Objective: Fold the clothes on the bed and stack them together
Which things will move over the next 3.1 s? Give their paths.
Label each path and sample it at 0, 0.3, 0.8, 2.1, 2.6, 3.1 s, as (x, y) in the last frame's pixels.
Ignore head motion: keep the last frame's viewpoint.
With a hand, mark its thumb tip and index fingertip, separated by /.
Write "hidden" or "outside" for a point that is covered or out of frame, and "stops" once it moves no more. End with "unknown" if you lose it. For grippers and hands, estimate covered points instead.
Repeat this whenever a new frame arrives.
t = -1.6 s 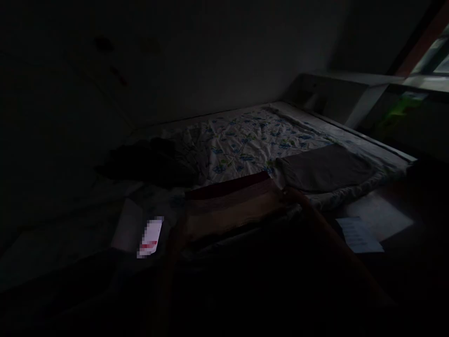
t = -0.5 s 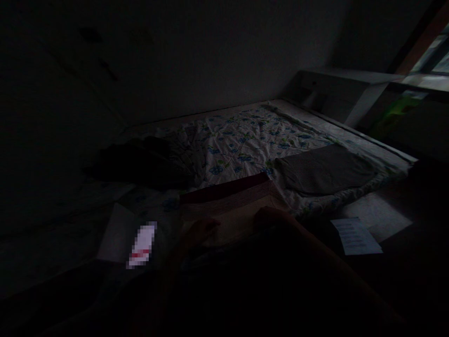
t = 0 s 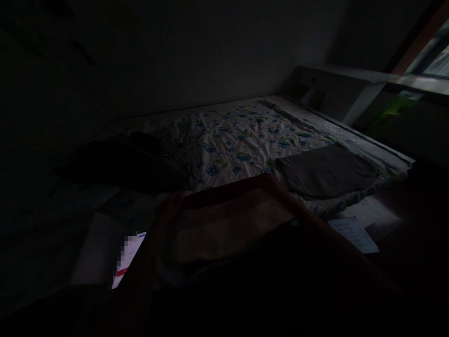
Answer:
left hand: (183, 196)/(183, 194) (186, 198)/(185, 196) (181, 200)/(182, 199) (204, 204)/(202, 196) (184, 200)/(181, 195) unknown
right hand: (258, 183)/(255, 182) (261, 175)/(260, 171) (267, 177)/(267, 177) (262, 186)/(258, 183) (259, 177)/(261, 177) (268, 178)/(268, 175)

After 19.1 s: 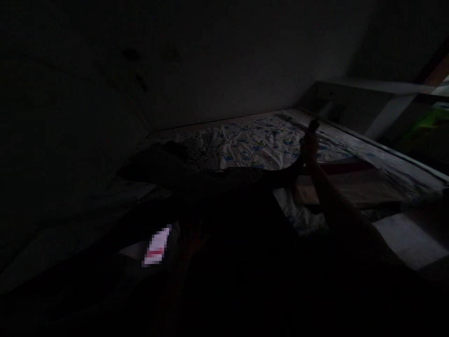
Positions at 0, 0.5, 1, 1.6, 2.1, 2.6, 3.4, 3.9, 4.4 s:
black long-sleeved shirt: (228, 225) (228, 222) (233, 221) (233, 223) (239, 222) (237, 221) (237, 219) (237, 218) (240, 218)
left hand: (209, 233)/(200, 222) (204, 232)/(199, 221) (200, 219)/(205, 212) (201, 216)/(196, 205) (209, 216)/(206, 206) (208, 217)/(206, 211) (211, 219)/(204, 209) (211, 223)/(204, 210) (215, 222)/(209, 210)

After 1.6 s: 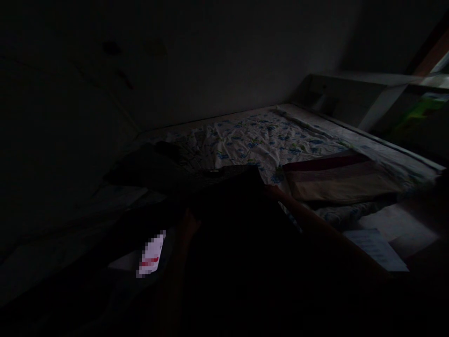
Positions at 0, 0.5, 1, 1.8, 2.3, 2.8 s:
black long-sleeved shirt: (232, 225) (237, 223) (236, 222) (235, 220) (235, 219) (239, 219)
left hand: (197, 220)/(191, 208) (206, 219)/(203, 208) (205, 220)/(203, 214) (208, 222)/(201, 211) (208, 226)/(201, 212) (213, 224)/(206, 212)

